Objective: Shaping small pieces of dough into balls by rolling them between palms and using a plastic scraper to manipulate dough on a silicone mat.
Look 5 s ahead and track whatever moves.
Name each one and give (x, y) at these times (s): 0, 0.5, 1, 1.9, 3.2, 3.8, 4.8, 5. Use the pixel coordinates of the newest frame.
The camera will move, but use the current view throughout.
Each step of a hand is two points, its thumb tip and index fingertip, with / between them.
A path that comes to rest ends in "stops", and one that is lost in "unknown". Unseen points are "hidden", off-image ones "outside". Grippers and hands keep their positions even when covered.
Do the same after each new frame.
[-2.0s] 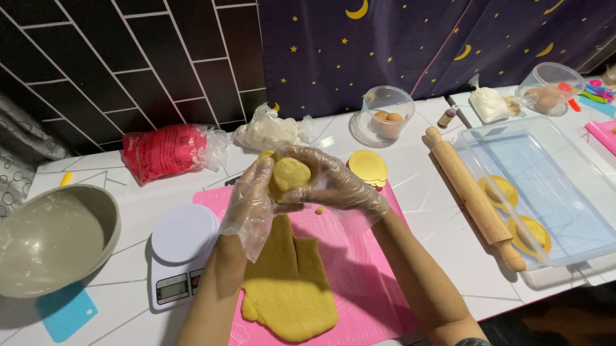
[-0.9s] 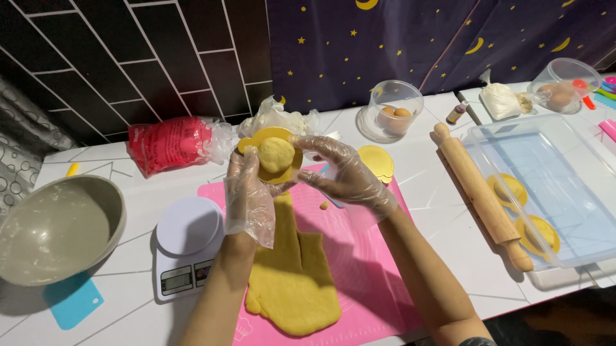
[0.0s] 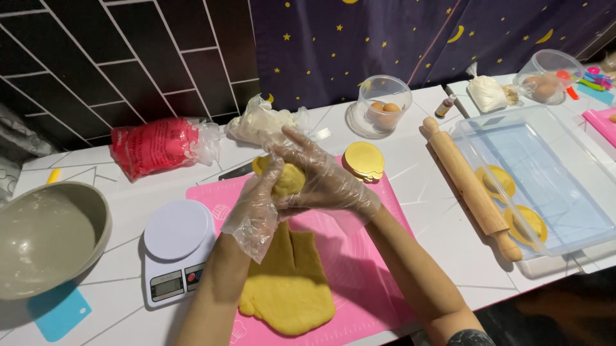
yellow dough ball on a round gold base: (286, 179) (284, 165) (281, 158) (283, 156) (286, 159) (286, 166) (290, 171) (289, 173)
left hand: (277, 155)/(276, 160) (269, 151)/(264, 150) (263, 153)/(260, 141) (295, 170)/(274, 135) (306, 177)/(276, 131) (282, 157)/(276, 139) (316, 170)/(294, 155) (312, 171)/(290, 157)
right hand: (278, 212)/(269, 144) (276, 185)/(271, 135) (280, 174)/(274, 133) (292, 159)/(283, 132) (294, 153)/(289, 138) (295, 150)/(283, 137) (281, 159)/(293, 168) (291, 162)/(299, 181)

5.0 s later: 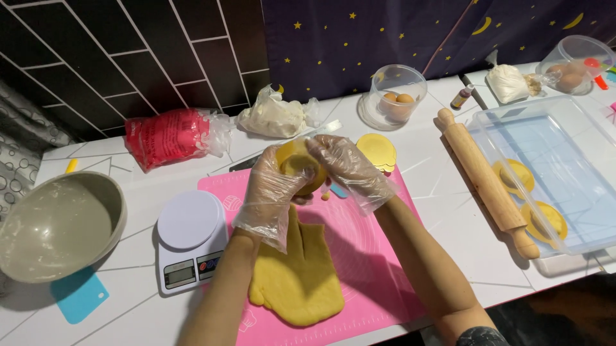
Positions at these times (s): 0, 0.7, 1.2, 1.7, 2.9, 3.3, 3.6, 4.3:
yellow dough ball on a round gold base: (300, 164) (299, 163) (292, 163) (287, 158) (293, 151) (293, 157) (293, 154) (284, 137)
left hand: (323, 162)/(301, 149) (303, 146)/(293, 143) (280, 139)/(281, 140) (279, 139)/(273, 136) (302, 161)/(281, 120) (299, 173)/(278, 121) (298, 174)/(277, 121) (287, 150)/(269, 118)
right hand: (302, 154)/(310, 173) (297, 138)/(307, 141) (316, 123)/(312, 137) (293, 178)/(278, 135) (298, 165)/(286, 122) (300, 186)/(286, 135) (292, 185)/(288, 132) (295, 151)/(298, 103)

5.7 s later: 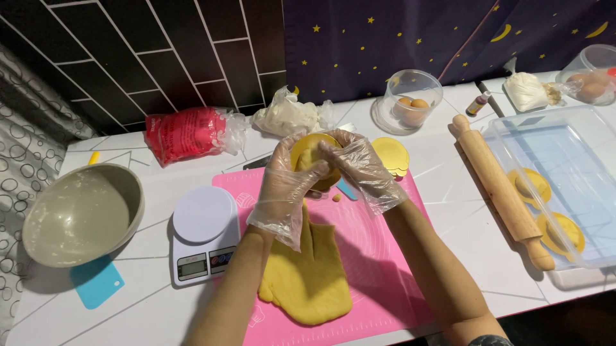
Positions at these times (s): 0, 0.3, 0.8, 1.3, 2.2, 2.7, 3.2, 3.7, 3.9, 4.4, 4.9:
left hand: (334, 161)/(307, 133) (329, 159)/(305, 135) (309, 150)/(300, 142) (302, 147)/(289, 129) (324, 164)/(299, 134) (332, 159)/(317, 150) (319, 149)/(310, 147) (307, 145)/(305, 149) (305, 147)/(301, 150) (329, 157)/(320, 149) (339, 175)/(323, 153)
right hand: (316, 144)/(311, 135) (313, 139)/(322, 143) (311, 148)/(310, 139) (322, 139)/(311, 125) (324, 128)/(320, 135) (314, 139)/(317, 139) (318, 149)/(315, 141) (318, 159)/(311, 144) (313, 164)/(306, 147) (330, 147)/(315, 133) (304, 143)/(311, 144)

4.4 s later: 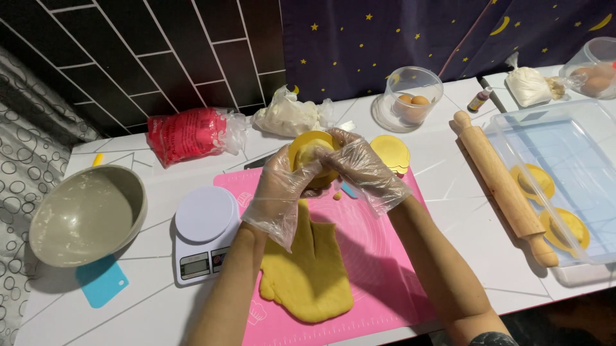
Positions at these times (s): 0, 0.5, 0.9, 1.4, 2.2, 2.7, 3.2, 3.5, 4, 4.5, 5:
yellow dough ball on a round gold base: (313, 158) (314, 161) (313, 156) (295, 154) (305, 166) (304, 158) (288, 147) (291, 150) (306, 156) (305, 153) (311, 157)
left hand: (326, 155)/(318, 147) (337, 173)/(321, 151) (321, 159)/(309, 150) (294, 143)/(292, 139) (256, 226)/(284, 129) (281, 154)/(288, 156) (296, 142)/(285, 133) (304, 144)/(294, 136) (315, 151)/(306, 144) (329, 153)/(313, 142) (312, 149)/(309, 144)
right hand: (327, 145)/(313, 132) (301, 141)/(309, 143) (306, 126)/(310, 119) (310, 156)/(294, 126) (310, 178)/(296, 142) (310, 187)/(301, 127) (301, 194)/(300, 123) (302, 191)/(295, 127) (312, 138)/(304, 118) (314, 139)/(308, 121) (308, 151)/(304, 128)

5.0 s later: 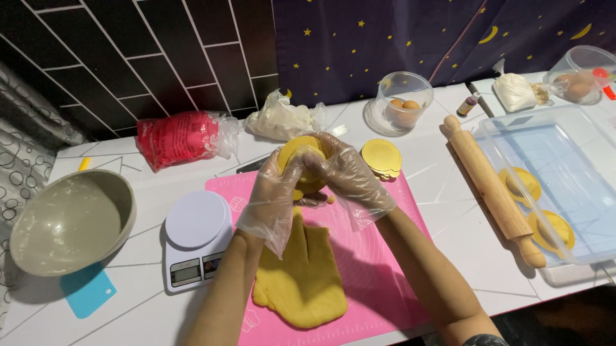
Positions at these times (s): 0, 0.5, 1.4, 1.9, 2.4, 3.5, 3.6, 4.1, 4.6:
yellow dough ball on a round gold base: (304, 162) (307, 164) (291, 159) (296, 162) (306, 160) (298, 157) (301, 158) (303, 166) (302, 167)
left hand: (305, 154)/(302, 149) (333, 167)/(318, 155) (283, 142)/(286, 144) (304, 155)/(290, 146) (318, 157)/(305, 146) (287, 147)/(282, 142) (297, 152)/(285, 146) (305, 153)/(294, 148) (302, 153)/(297, 150)
right hand: (301, 157)/(297, 133) (301, 153)/(297, 146) (300, 182)/(289, 134) (321, 131)/(305, 117) (311, 160)/(296, 129) (303, 161)/(295, 146) (307, 159)/(300, 142) (296, 152)/(288, 140) (288, 156)/(287, 143)

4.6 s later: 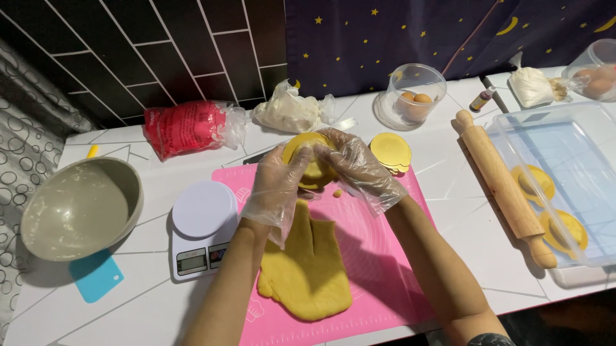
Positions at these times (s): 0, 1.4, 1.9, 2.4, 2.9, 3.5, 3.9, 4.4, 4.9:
left hand: (312, 144)/(306, 141) (299, 139)/(298, 139) (304, 140)/(302, 136) (315, 143)/(305, 135) (301, 140)/(302, 141) (314, 145)/(300, 137) (303, 142)/(299, 140) (313, 144)/(310, 142) (306, 143)/(304, 143)
right hand: (297, 148)/(296, 134) (303, 150)/(300, 136) (323, 137)/(314, 129) (310, 139)/(309, 136) (315, 142)/(311, 132) (313, 142)/(309, 124) (299, 145)/(308, 115) (319, 136)/(310, 121) (304, 132)/(299, 125)

